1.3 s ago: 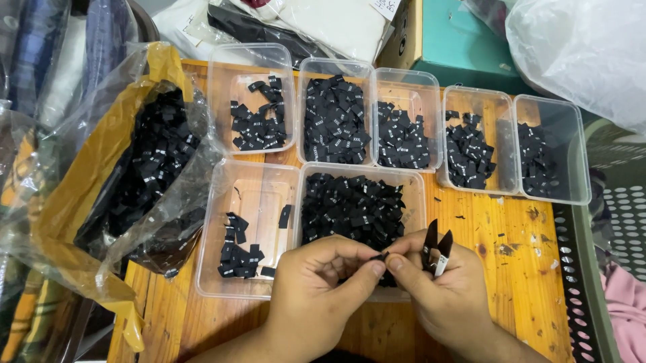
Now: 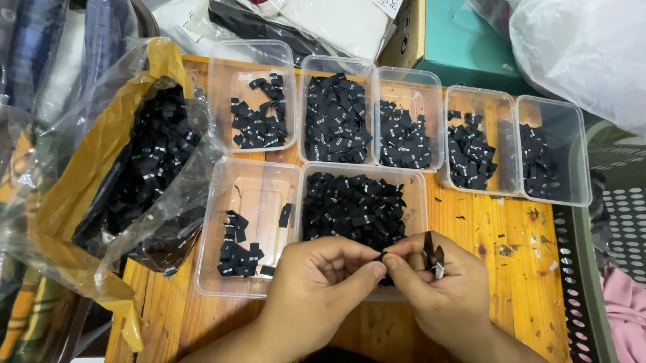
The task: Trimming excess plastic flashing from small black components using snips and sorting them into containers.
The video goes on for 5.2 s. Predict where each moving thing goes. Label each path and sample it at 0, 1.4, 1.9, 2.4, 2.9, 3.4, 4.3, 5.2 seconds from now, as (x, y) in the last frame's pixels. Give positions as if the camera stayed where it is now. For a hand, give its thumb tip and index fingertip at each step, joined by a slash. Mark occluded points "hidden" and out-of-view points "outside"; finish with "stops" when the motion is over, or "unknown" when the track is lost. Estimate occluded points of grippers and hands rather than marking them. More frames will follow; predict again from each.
small thread snips: (434, 258) (435, 254) (374, 257) (374, 264) (372, 263) (370, 263) stops
small black size label: (381, 257) (383, 256) (359, 246) (362, 251) (359, 251) (358, 252) (356, 254) (358, 258)
left hand: (384, 268)/(384, 262) (378, 262)/(378, 258) (353, 248)/(350, 247) (356, 256)/(350, 257) stops
right hand: (388, 258)/(390, 258) (407, 260)/(395, 252) (388, 279)/(369, 277) (380, 282)/(369, 286) stops

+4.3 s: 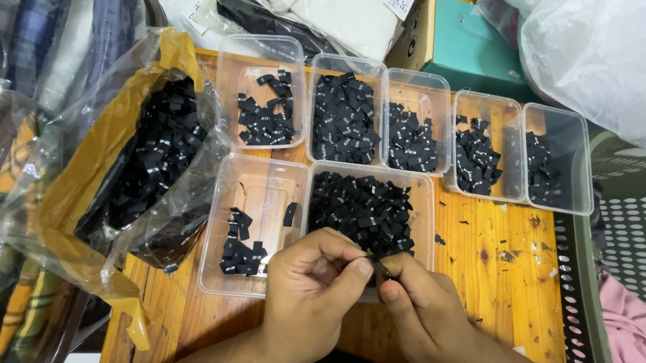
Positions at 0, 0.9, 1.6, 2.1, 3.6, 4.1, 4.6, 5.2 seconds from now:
small thread snips: (381, 268) (381, 272) (425, 263) (431, 247) (404, 250) (396, 259) (394, 307) (434, 257)
small black size label: (369, 258) (371, 261) (380, 254) (391, 247) hidden hidden hidden hidden
left hand: (367, 261)/(361, 264) (367, 263)/(364, 266) (377, 261)/(375, 256) (384, 261)/(392, 233) (341, 203)/(349, 200) (349, 225)/(355, 217) (372, 251)/(372, 231) (367, 257)/(373, 248)
right hand: (387, 286)/(373, 285) (388, 287)/(374, 288) (429, 279)/(401, 277) (400, 258)/(397, 246) (408, 259)/(403, 239) (399, 257)/(393, 248) (381, 255)/(385, 248) (383, 258)/(379, 250)

